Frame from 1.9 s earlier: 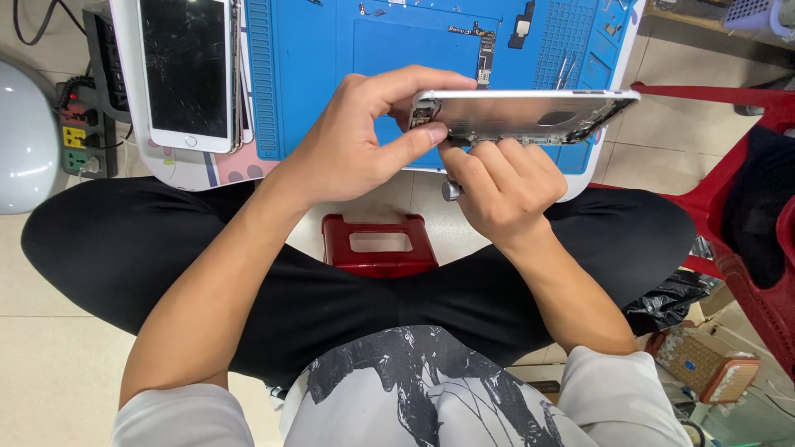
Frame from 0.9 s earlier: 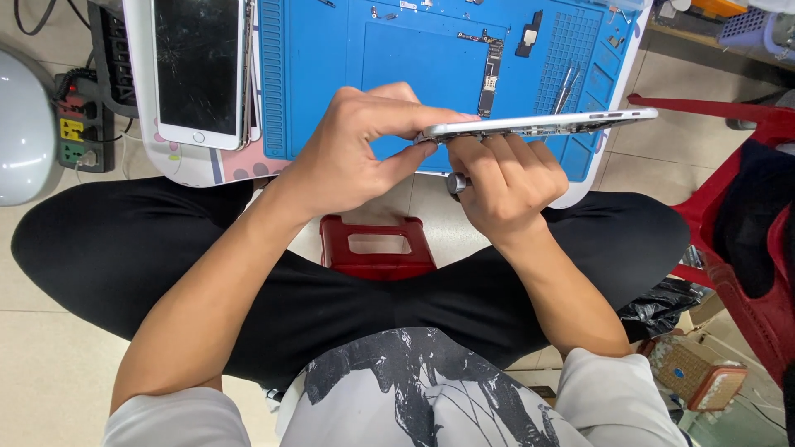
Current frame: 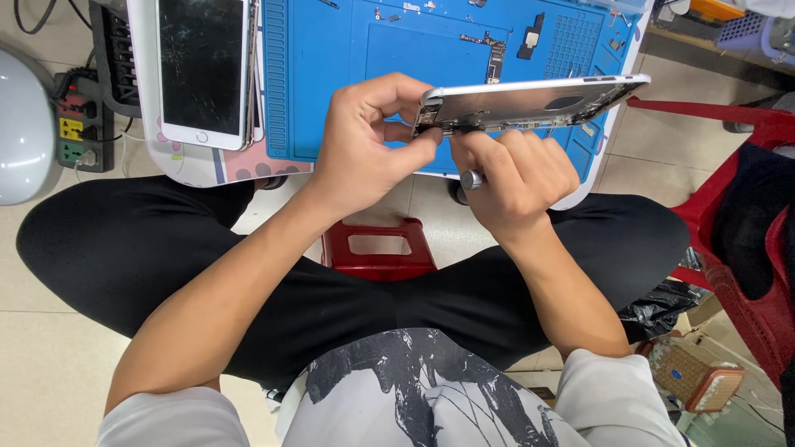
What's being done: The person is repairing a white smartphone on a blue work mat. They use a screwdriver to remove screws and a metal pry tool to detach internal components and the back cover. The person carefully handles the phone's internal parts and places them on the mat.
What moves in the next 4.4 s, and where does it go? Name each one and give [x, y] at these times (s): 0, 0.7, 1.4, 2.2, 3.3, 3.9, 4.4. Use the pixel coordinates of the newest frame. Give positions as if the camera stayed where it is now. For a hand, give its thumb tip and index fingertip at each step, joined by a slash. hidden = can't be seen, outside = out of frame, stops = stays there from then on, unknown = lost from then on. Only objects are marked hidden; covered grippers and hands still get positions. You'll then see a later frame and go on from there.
silver phone back housing: [527, 106] [511, 93] [541, 145] [496, 107] [445, 91] [439, 81] [438, 85]
silver precision screwdriver: [472, 176] [474, 172] [476, 193] [453, 178] outside outside outside
left hand: [438, 133]/[444, 111] [435, 133]/[429, 109] [445, 152]/[448, 143] [421, 136]/[427, 111] [395, 109]/[403, 93] [387, 97]/[398, 82] [375, 84]/[398, 51]
right hand: [499, 139]/[473, 148] [491, 129]/[464, 145] [478, 148]/[463, 146] [465, 130]/[437, 145] outside outside outside

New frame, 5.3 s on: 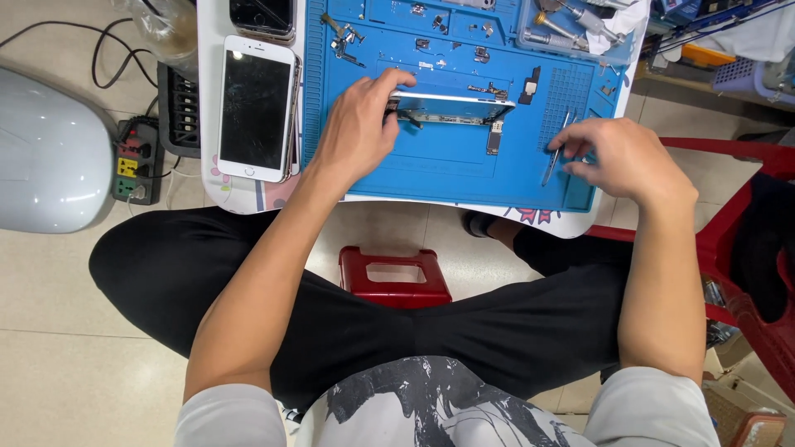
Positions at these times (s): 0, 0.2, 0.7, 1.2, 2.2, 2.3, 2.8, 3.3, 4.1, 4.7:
metal tweezers: [558, 149] [556, 156] [572, 143] [466, 155] outside outside outside outside stops
left hand: [391, 115]/[409, 84] [396, 114]/[410, 80] [408, 116]/[413, 95] [419, 131]/[430, 104] [436, 105]/[424, 117] [435, 101]/[423, 116] stops
right hand: [571, 171]/[554, 150] [572, 162]/[556, 154] [551, 137]/[555, 136] [456, 159]/[455, 152] outside outside outside outside/[407, 4] stops

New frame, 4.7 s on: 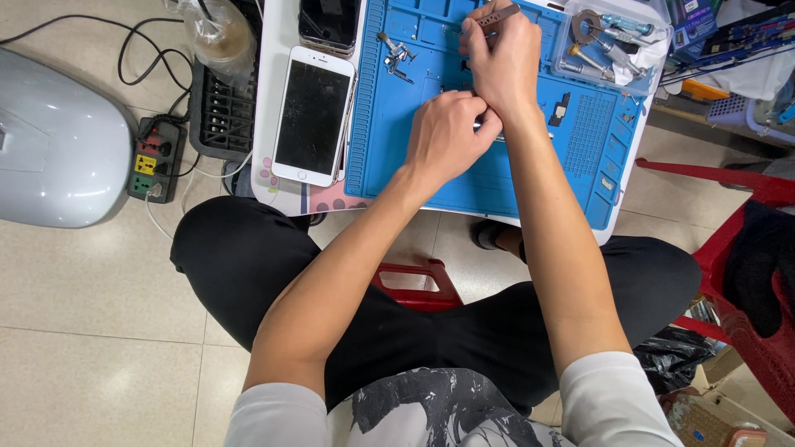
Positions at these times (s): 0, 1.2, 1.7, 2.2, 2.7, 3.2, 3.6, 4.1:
silver phone back housing: [491, 132] [491, 130] [500, 131] [511, 132] stops
metal tweezers: [494, 17] [493, 15] [550, 25] [600, 106] [584, 117] [586, 114] [608, 121] [619, 144]
left hand: [488, 111]/[473, 133] [485, 110]/[471, 132] [502, 107]/[508, 109] [511, 114]/[527, 104] [513, 117]/[528, 109] [512, 119]/[524, 115] [512, 118]/[519, 112] [512, 116]/[517, 108]
right hand: [471, 20]/[467, 30] [471, 18]/[469, 28] [516, 21]/[511, 26] [567, 104]/[563, 106] [553, 118]/[546, 119] [554, 114]/[546, 115] [567, 115]/[576, 104] [587, 127]/[587, 121]

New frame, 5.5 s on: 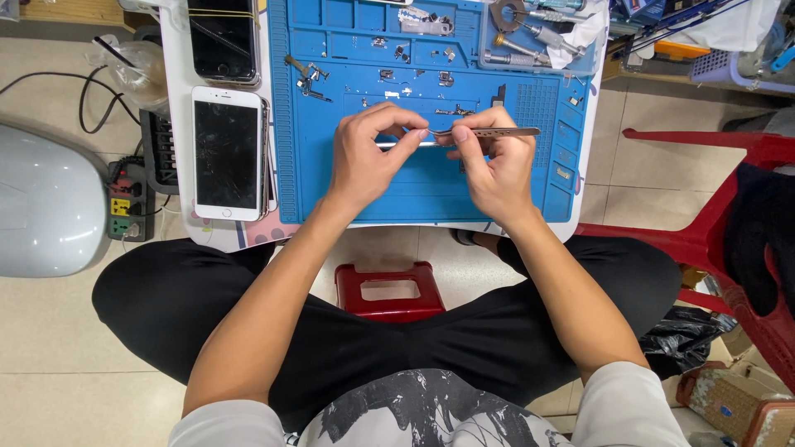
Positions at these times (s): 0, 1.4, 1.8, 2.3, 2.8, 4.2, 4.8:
metal tweezers: [491, 132] [491, 127] [493, 123] [493, 123] [491, 129] [420, 165] [417, 166]
left hand: [422, 129]/[429, 124] [423, 133]/[430, 125] [423, 134]/[430, 129] [424, 136]/[432, 123] [378, 162]/[388, 118] [367, 157]/[366, 143] [369, 157]/[368, 142]
right hand: [456, 127]/[453, 127] [458, 122]/[451, 127] [462, 121]/[453, 126] [464, 122]/[455, 128] [458, 123]/[451, 124] [395, 162]/[392, 166] [392, 163]/[390, 163]

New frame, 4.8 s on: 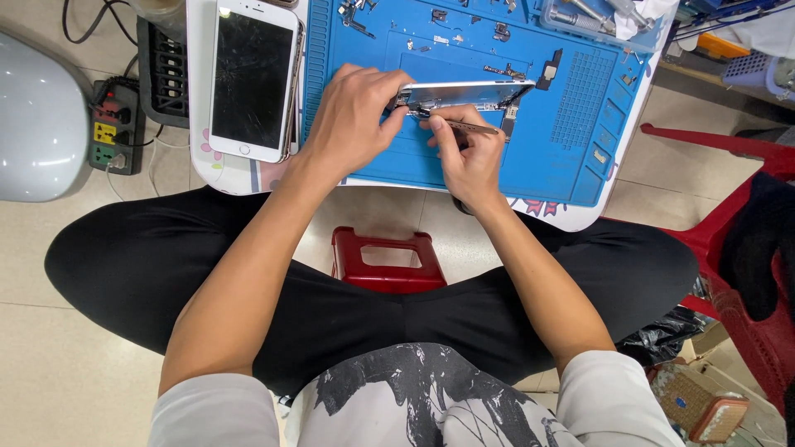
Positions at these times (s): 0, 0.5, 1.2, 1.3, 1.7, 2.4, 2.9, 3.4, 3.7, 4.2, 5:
silver precision screwdriver: [625, 6] [625, 6] [625, 6] [625, 6] [625, 6] [625, 6] [625, 6] [625, 6] [625, 6] outside [486, 95]
metal tweezers: [463, 124] [466, 124] [465, 125] [465, 125] [467, 125] [617, 137] [582, 145] [577, 140] stops
left hand: [407, 108]/[410, 90] [408, 105]/[407, 91] [405, 105]/[410, 93] [404, 105]/[410, 94] [406, 104]/[407, 91] [411, 99]/[395, 98] [412, 101]/[393, 101] [415, 102]/[406, 91] [414, 100]/[407, 87] [412, 101]/[411, 81] [410, 100]/[411, 77]
right hand: [436, 117]/[431, 118] [438, 117]/[434, 117] [437, 117]/[431, 118] [438, 117]/[431, 118] [438, 117]/[432, 122] [587, 132]/[598, 102] [564, 161]/[581, 129] [610, 111]/[619, 85] [660, 14]/[652, 2] [625, 10]/[642, 1] [488, 87]/[485, 91]

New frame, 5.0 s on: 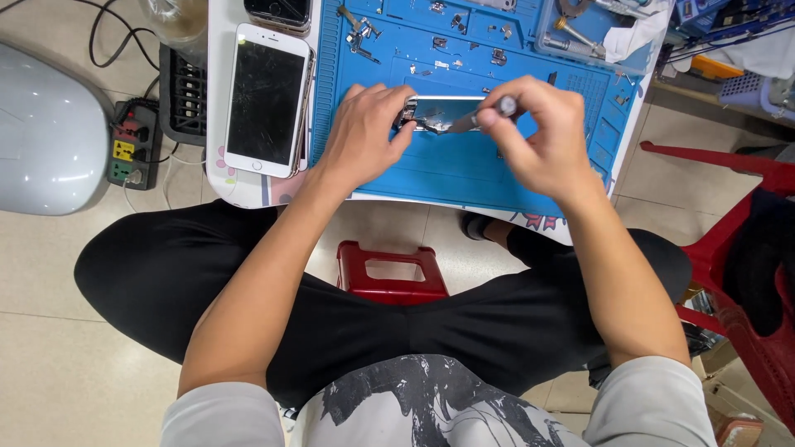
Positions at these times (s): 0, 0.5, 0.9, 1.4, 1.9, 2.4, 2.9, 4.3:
silver precision screwdriver: [482, 117] [441, 118] [436, 111] [436, 113] [438, 113] [430, 115] hidden hidden
left hand: [413, 121]/[413, 99] [412, 125]/[411, 113] [412, 125]/[409, 117] [410, 124]/[411, 111] [409, 123]/[409, 110] [401, 122]/[407, 111] stops
right hand: [484, 109]/[481, 113] [441, 110]/[447, 113] [437, 104]/[445, 105] [435, 104]/[444, 107] [435, 103]/[444, 106] [421, 106]/[434, 111] [407, 88]/[409, 89] [402, 88]/[407, 77]

